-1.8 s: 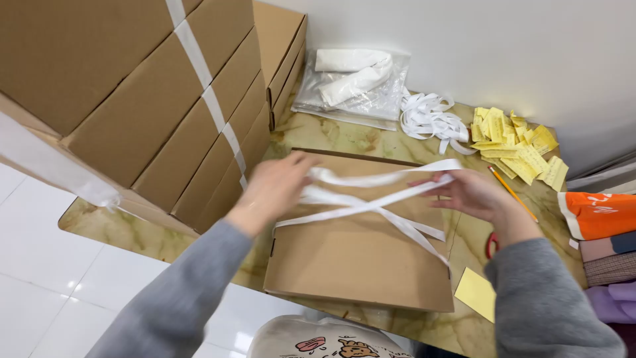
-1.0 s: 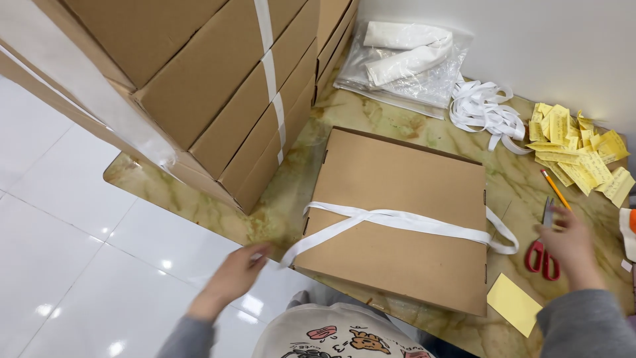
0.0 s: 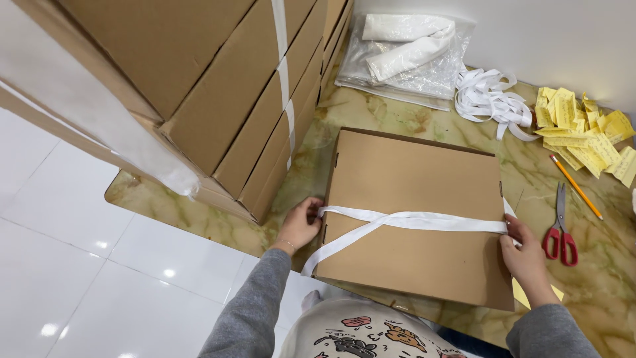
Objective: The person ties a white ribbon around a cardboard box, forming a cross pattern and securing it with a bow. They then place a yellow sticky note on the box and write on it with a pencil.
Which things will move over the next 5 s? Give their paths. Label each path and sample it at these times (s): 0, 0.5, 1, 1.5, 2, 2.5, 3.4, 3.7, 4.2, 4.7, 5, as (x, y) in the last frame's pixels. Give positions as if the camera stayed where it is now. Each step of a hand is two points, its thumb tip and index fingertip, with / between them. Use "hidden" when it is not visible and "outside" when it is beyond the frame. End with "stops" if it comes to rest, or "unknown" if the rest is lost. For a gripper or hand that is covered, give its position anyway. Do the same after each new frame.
long white ribbon: (390, 219) (390, 219) (402, 216) (415, 213) (407, 224) (399, 228) (404, 215) (405, 219) (423, 219) (419, 209) (423, 209)
left hand: (317, 220)/(322, 207) (335, 223)/(329, 221) (377, 219)/(376, 217) (398, 212)/(396, 218) (399, 232)/(385, 218) (331, 243)/(326, 242) (311, 221)/(320, 189) (314, 226)/(315, 188) (380, 232)/(368, 229) (389, 224)/(369, 220) (386, 241)/(399, 254)
right hand: (507, 238)/(505, 217) (424, 231)/(424, 212) (410, 213)/(411, 210) (417, 238)/(425, 217) (454, 233)/(459, 238) (501, 223)/(507, 236) (504, 238)/(500, 221) (501, 232)/(494, 214) (464, 239)/(474, 237) (494, 218)/(502, 213) (479, 173)/(475, 173)

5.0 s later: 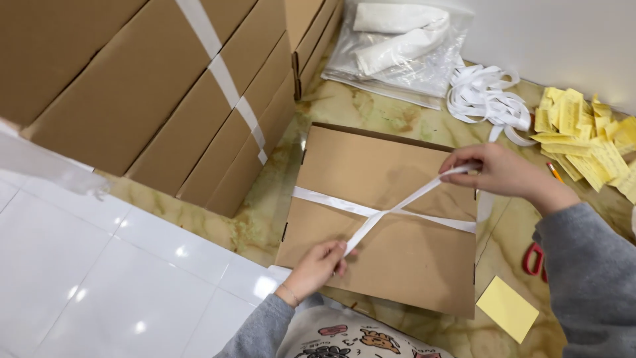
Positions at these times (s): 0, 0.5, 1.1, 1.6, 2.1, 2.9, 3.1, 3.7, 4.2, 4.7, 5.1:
flat brown cardboard box: (383, 217) (383, 217) (383, 217) (383, 217) (381, 212) (391, 158) (445, 233) (383, 235) stops
long white ribbon: (382, 214) (384, 204) (382, 204) (383, 211) (382, 210) (427, 216) (453, 213) (386, 239) (386, 236) (366, 235) (372, 222)
left hand: (344, 243)/(357, 257) (360, 266)/(377, 280) (384, 290)/(386, 293) (378, 305)/(379, 309) (374, 297)/(354, 296) (327, 292)/(304, 271) (294, 256)/(298, 232) (286, 280)/(279, 271) (221, 279)/(232, 262) (181, 301)/(181, 285) (258, 326)/(248, 325)
right hand: (445, 180)/(441, 179) (412, 135)/(417, 135) (400, 121)/(400, 126) (398, 129)/(401, 136) (392, 149)/(388, 148) (462, 141)/(451, 130) (477, 153)/(473, 149) (471, 206)/(468, 200) (471, 194)/(463, 182) (282, 280)/(274, 275) (273, 272)/(277, 270)

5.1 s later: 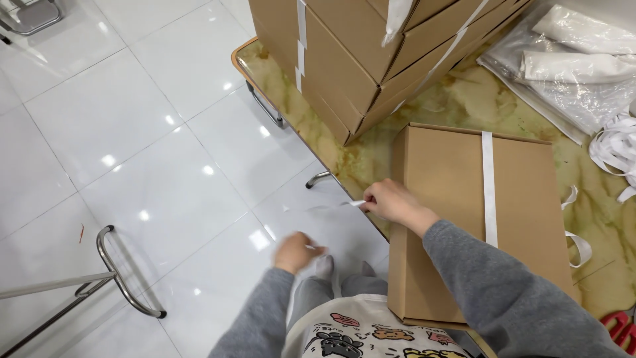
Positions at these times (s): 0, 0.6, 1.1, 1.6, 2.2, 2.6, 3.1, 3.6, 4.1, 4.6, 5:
long white ribbon: (490, 209) (493, 225) (482, 229) (478, 225) (487, 222) (487, 223) (475, 222) (482, 222) stops
left hand: (324, 250)/(310, 245) (381, 211)/(376, 215) (378, 207)/(381, 206) (367, 218)/(376, 221) (343, 178)/(356, 177) (327, 188)/(343, 191) (319, 200)/(328, 213) (350, 190)/(340, 201) (365, 203)/(356, 206) (344, 192)/(347, 192) (361, 190)/(374, 190)
right hand: (367, 209)/(369, 210) (376, 210)/(377, 205) (559, 228)/(553, 243) (555, 222)/(555, 225) (565, 223)/(566, 227) (566, 228)/(568, 233) (560, 228)/(566, 234) (554, 228)/(555, 234) (548, 231)/(553, 237) (556, 221)/(561, 229) (568, 229)/(567, 232)

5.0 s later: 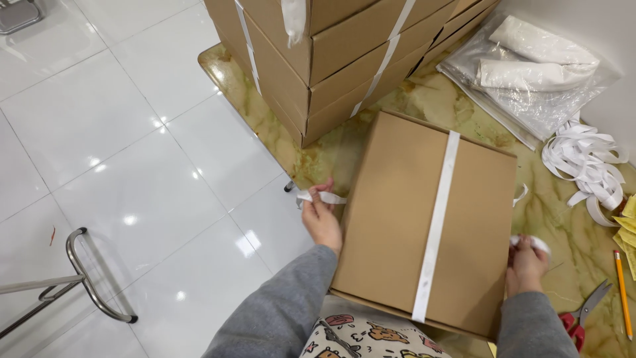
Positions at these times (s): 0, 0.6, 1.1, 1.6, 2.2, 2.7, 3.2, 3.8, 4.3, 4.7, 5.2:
long white ribbon: (437, 225) (447, 227) (456, 216) (463, 222) (466, 229) (446, 234) (445, 218) (444, 216) (441, 218) (430, 219) (446, 220)
left hand: (312, 191)/(326, 191) (284, 160)/(298, 163) (481, 144)/(491, 168) (523, 177)/(496, 220) (469, 224)/(472, 204) (408, 221)/(401, 218) (441, 215)/(432, 208) (420, 204)/(411, 206) (480, 254)/(477, 226) (484, 261)/(475, 231) (483, 261)/(480, 231)
right hand: (525, 234)/(524, 237) (543, 237)/(539, 234) (428, 213)/(442, 185) (530, 216)/(522, 206) (480, 220)/(480, 215) (499, 225)/(496, 220) (454, 224)/(457, 213) (568, 269)/(570, 269) (594, 237)/(598, 237) (516, 226)/(524, 240) (588, 249)/(586, 245)

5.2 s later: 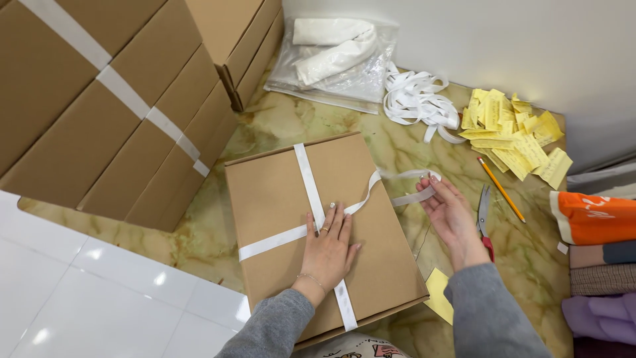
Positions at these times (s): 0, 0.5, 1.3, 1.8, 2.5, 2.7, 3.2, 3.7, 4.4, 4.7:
long white ribbon: (319, 224) (319, 233) (322, 224) (323, 225) (322, 225) (320, 227) (321, 233) (315, 227) (304, 226) (308, 228)
left hand: (360, 244)/(349, 216) (317, 261)/(326, 268) (304, 258)/(304, 267) (312, 248)/(313, 249) (315, 248)/(319, 243) (315, 248)/(311, 238) (244, 253)/(242, 250) (202, 273)/(209, 275) (279, 161)/(278, 163) (313, 218)/(314, 206)
right hand: (431, 181)/(431, 177) (262, 354)/(258, 344) (361, 231)/(364, 238) (352, 234)/(354, 231) (336, 236)/(336, 234) (332, 238)/(331, 236) (351, 221)/(353, 216) (380, 189)/(385, 200) (295, 201)/(298, 194) (295, 198)/(298, 198)

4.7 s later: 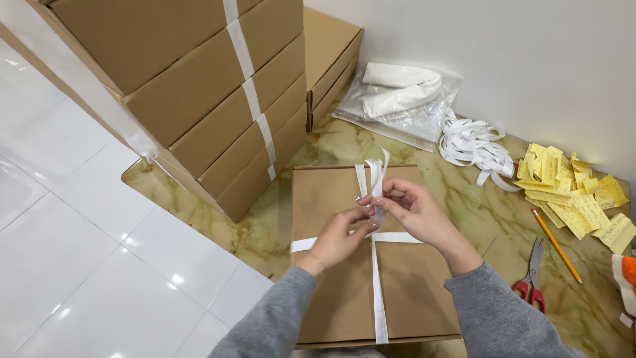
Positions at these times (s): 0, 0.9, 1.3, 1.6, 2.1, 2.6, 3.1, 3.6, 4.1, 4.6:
long white ribbon: (374, 231) (369, 231) (367, 234) (367, 236) (365, 247) (364, 244) (367, 246) (368, 244) (371, 241) (375, 232)
left hand: (377, 224)/(377, 215) (305, 217)/(296, 226) (302, 223)/(296, 235) (289, 223)/(291, 232) (282, 232)/(286, 231) (280, 227)/(290, 228) (279, 225)/(287, 224) (295, 218)/(292, 228) (299, 206)/(292, 219) (392, 172)/(387, 176)
right hand: (371, 200)/(374, 200) (436, 208)/(434, 209) (464, 216)/(461, 218) (456, 230)/(454, 231) (467, 265)/(456, 263) (459, 259)/(450, 258) (464, 265)/(451, 264) (459, 266)/(459, 259) (471, 261)/(473, 256) (409, 181)/(409, 180)

